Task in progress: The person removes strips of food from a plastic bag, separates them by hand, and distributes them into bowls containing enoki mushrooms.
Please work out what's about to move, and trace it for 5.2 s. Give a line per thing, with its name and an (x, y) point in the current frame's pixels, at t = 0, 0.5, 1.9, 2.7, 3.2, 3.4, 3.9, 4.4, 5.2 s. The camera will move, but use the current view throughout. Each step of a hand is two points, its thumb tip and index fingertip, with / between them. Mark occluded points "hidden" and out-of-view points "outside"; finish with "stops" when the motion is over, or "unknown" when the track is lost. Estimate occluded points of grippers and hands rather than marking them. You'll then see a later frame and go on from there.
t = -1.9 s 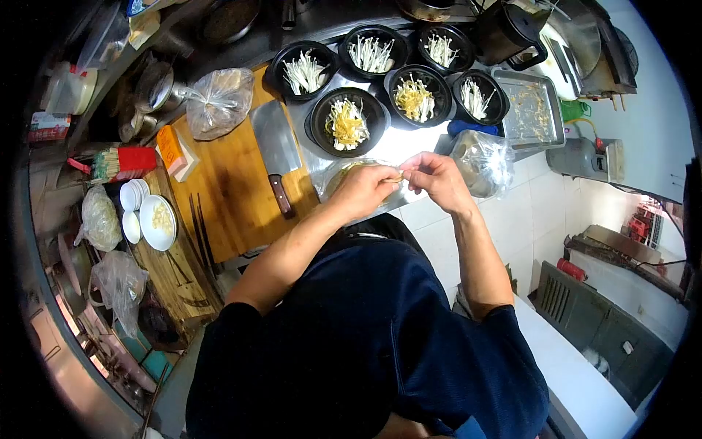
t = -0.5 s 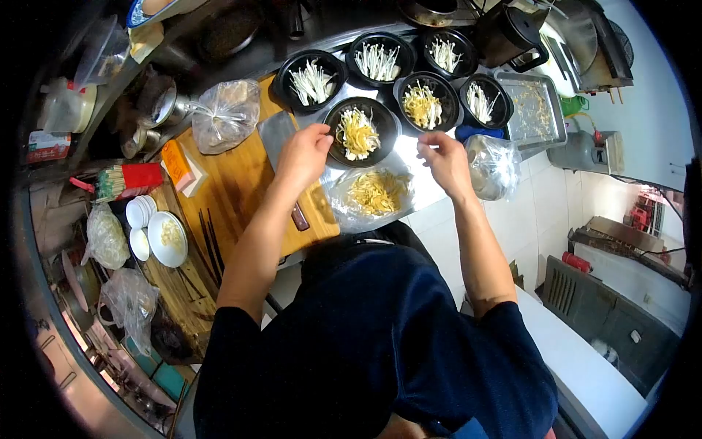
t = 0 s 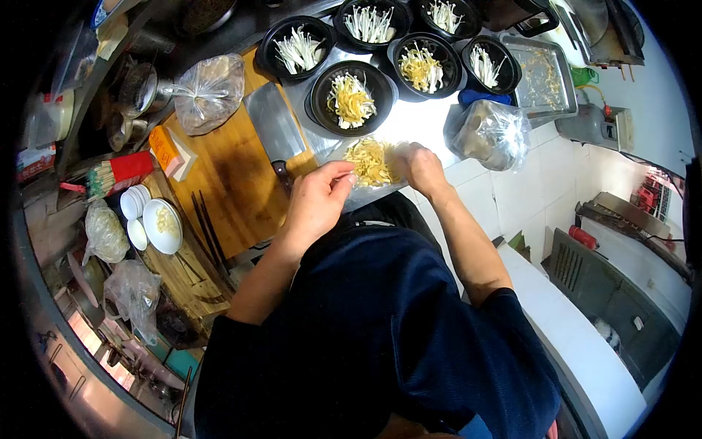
clear plastic bag of yellow strips: (371, 165) (365, 162) (374, 164) (371, 165) (355, 168) (360, 166) (366, 166) stops
yellow food strip: hidden hidden hidden hidden hidden hidden (396, 155) (422, 133) (496, 76)
left hand: (350, 178)/(350, 168) (368, 189)/(365, 179) (380, 164)/(384, 153) (376, 164)/(371, 160) (394, 165)/(389, 161) (395, 159)/(389, 156) (413, 168)/(409, 165) (423, 146)/(419, 143) (474, 93)/(459, 80)
right hand: (400, 160)/(399, 157) (397, 153)/(400, 151) (528, 111)/(525, 107) (436, 148)/(428, 141) (411, 156)/(407, 148) (419, 154)/(416, 152) (418, 158)/(418, 156) (480, 136)/(482, 132) (541, 85)/(544, 79)

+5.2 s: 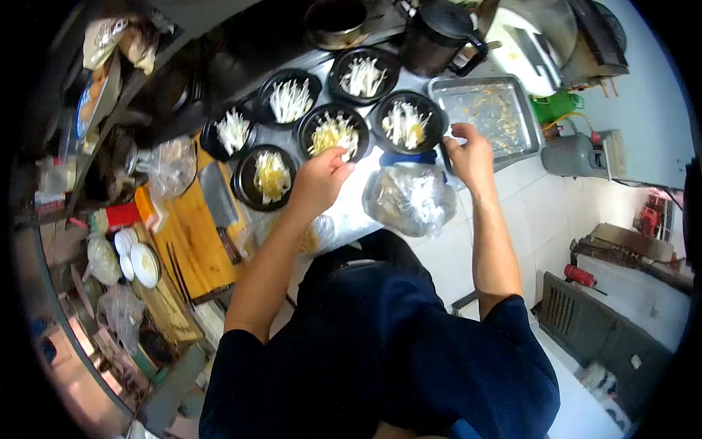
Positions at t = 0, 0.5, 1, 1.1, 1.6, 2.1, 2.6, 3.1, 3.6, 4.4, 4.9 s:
clear plastic bag of yellow strips: (298, 235) (285, 234) (282, 235) (283, 234) (283, 234) (283, 234) (283, 234) (283, 234) (283, 234) (288, 235) (292, 233)
yellow food strip: hidden hidden (305, 228) (304, 232) (315, 208) (410, 119) (408, 119) (408, 103) hidden hidden hidden
left hand: (351, 167)/(344, 154) (293, 245)/(288, 238) (290, 247)/(287, 238) (295, 241)/(289, 226) (310, 219)/(317, 213) (333, 218)/(338, 208) (294, 248)/(295, 244) (291, 256)/(292, 249) (278, 251)/(279, 246) (280, 250)/(279, 244) (293, 226)/(300, 225)
right hand: (449, 137)/(457, 127) (310, 226)/(310, 224) (310, 226)/(310, 222) (309, 230)/(309, 228) (334, 207)/(332, 206) (429, 128)/(426, 126) (415, 134)/(416, 131) (397, 118)/(403, 106) (381, 149)/(382, 142) (311, 232)/(311, 227) (301, 236)/(304, 232)

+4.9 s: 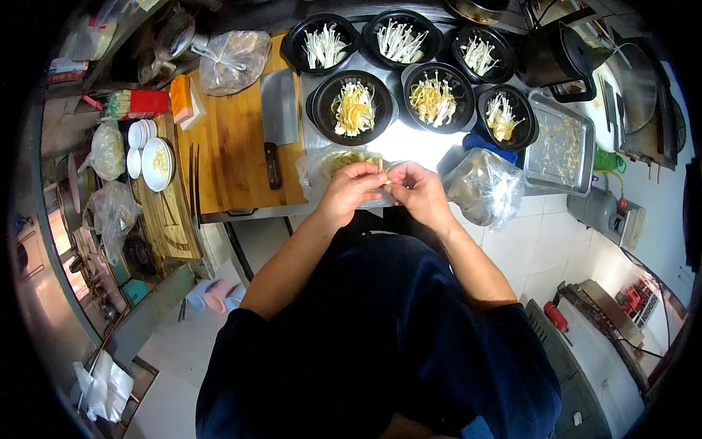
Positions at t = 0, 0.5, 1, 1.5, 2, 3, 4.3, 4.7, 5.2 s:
pinch of yellow food strips: (385, 179) (390, 177) (496, 147) (541, 138) (514, 122) hidden hidden hidden hidden
yellow food strip: hidden hidden hidden hidden hidden hidden hidden (384, 173) (407, 179)
left hand: (381, 171)/(385, 173) (362, 167)/(365, 164) (360, 168)/(362, 167) (364, 175)/(368, 172) (396, 183)/(398, 178) (524, 111)/(524, 108) (345, 182)/(342, 173) (367, 185)/(368, 170) (394, 188)/(400, 178)
right hand: (387, 185)/(391, 182) (406, 166)/(409, 161) (516, 160)/(521, 147) (561, 130)/(561, 125) (526, 120)/(524, 118) (547, 201)/(545, 196) (393, 186)/(392, 179) (406, 180)/(407, 176) (436, 180)/(435, 178)

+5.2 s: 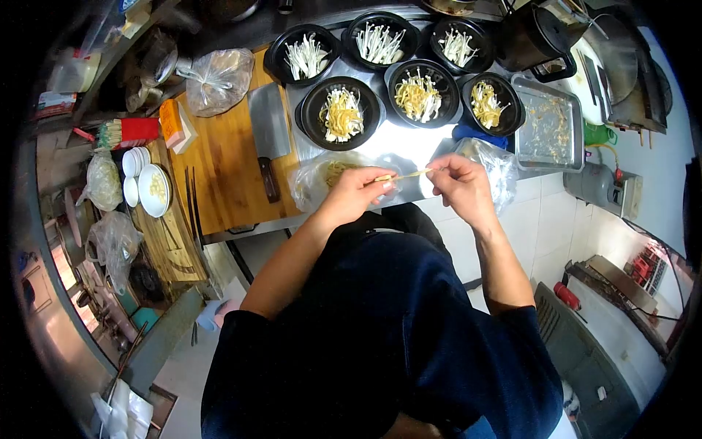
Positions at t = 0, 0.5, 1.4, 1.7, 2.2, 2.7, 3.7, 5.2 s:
yellow food strip: (401, 176) (490, 150) (533, 158) (537, 151) (532, 107) hidden hidden hidden
left hand: (390, 186)/(394, 176) (416, 170)/(408, 148) (515, 184)/(518, 177) (511, 168)/(511, 166) (515, 116)/(512, 114) (352, 179)/(348, 167) (336, 216)/(338, 208) (333, 194)/(333, 190)
right hand: (430, 173)/(428, 171) (495, 158)/(492, 156) (551, 165)/(549, 160) (578, 150)/(575, 146) (560, 107)/(558, 103) (504, 127)/(499, 117) (347, 169)/(336, 161) (359, 190)/(361, 183)

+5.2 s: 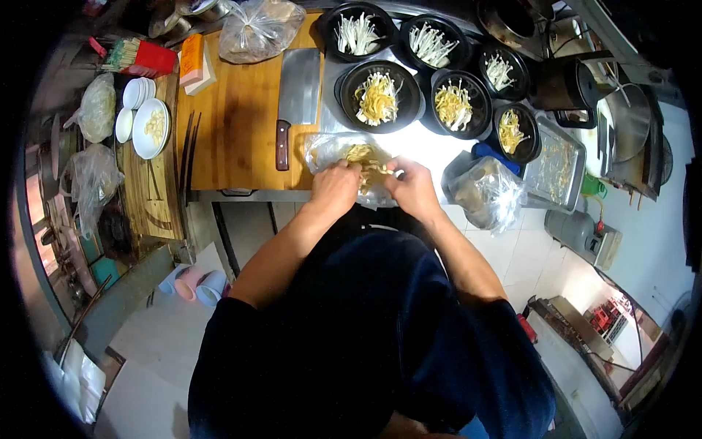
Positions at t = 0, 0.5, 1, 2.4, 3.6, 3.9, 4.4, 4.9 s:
yellow food strip: (380, 168) (386, 170) (399, 167) (506, 71) hidden hidden hidden hidden
pinch of yellow food strips: hidden hidden hidden hidden (417, 149) (423, 125) (477, 95) (515, 82)
left hand: (355, 176)/(354, 172) (376, 195)/(374, 158) (363, 177)/(370, 156) (351, 167)/(351, 153) (407, 166)/(404, 157) (416, 133)/(422, 133) (468, 101)/(469, 103) (470, 132)/(467, 120)
right hand: (386, 179)/(389, 172) (387, 178)/(388, 170) (411, 166)/(413, 163) (518, 78)/(517, 68) (421, 147)/(420, 148) (455, 138)/(452, 135) (512, 132)/(511, 126) (536, 98)/(539, 97)

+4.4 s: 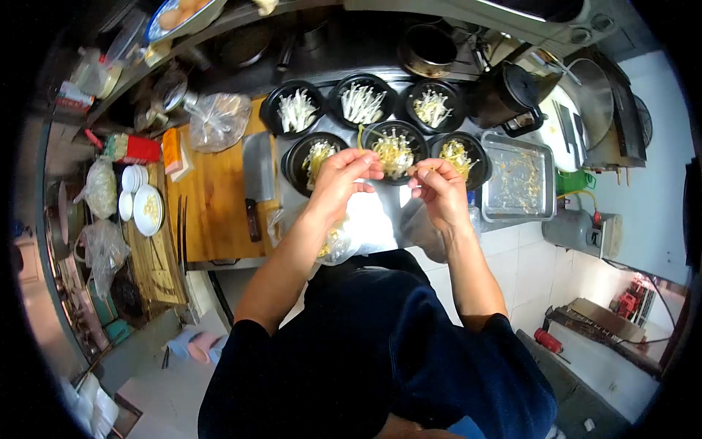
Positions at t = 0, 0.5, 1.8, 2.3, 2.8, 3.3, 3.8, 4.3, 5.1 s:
clear plastic bag of yellow strips: (318, 236) (318, 236) (312, 232) (312, 231) (309, 230) (306, 228) (305, 230) (309, 232) (313, 229)
pinch of yellow food strips: (378, 148) (444, 113) hidden hidden hidden hidden hidden hidden hidden
pinch of yellow food strips: hidden hidden hidden hidden hidden (317, 227) (316, 225) (325, 213) (366, 215)
left hand: (369, 157)/(376, 157) (390, 180)/(389, 169) (311, 247)/(310, 240) (335, 229)/(336, 220) (298, 226)/(299, 224) (309, 236)/(310, 229) (317, 234)/(315, 226) (307, 222)/(308, 218) (307, 227)/(308, 224)
right hand: (422, 170)/(420, 165) (468, 121)/(473, 118) (338, 243)/(340, 236) (347, 232)/(346, 224) (324, 250)/(328, 246) (317, 240)/(319, 232) (316, 231)/(320, 226) (337, 213)/(337, 212) (371, 217)/(369, 216)

